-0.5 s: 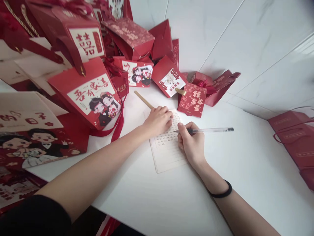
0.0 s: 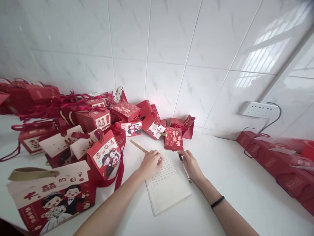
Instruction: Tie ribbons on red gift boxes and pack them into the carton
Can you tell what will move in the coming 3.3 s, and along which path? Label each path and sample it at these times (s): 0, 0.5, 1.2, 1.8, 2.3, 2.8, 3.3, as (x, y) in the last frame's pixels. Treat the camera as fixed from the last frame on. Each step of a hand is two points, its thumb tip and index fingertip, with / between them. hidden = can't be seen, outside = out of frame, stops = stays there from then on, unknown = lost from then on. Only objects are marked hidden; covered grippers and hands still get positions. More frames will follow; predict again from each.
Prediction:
red floral gift box with gold characters: (174, 139) (174, 139) (201, 140) (230, 183) (221, 188) (221, 191) (226, 197)
left hand: (160, 161)/(163, 161) (164, 167)/(168, 167) (164, 160)/(167, 155) (231, 160)/(221, 161) (218, 171)/(209, 170) (232, 170)/(230, 172) (226, 170)/(240, 169)
right hand: (184, 157)/(179, 154) (181, 147)/(182, 147) (216, 148)/(215, 148) (248, 155)/(248, 163) (231, 170)/(225, 171) (224, 173)/(228, 170) (237, 182)/(224, 170)

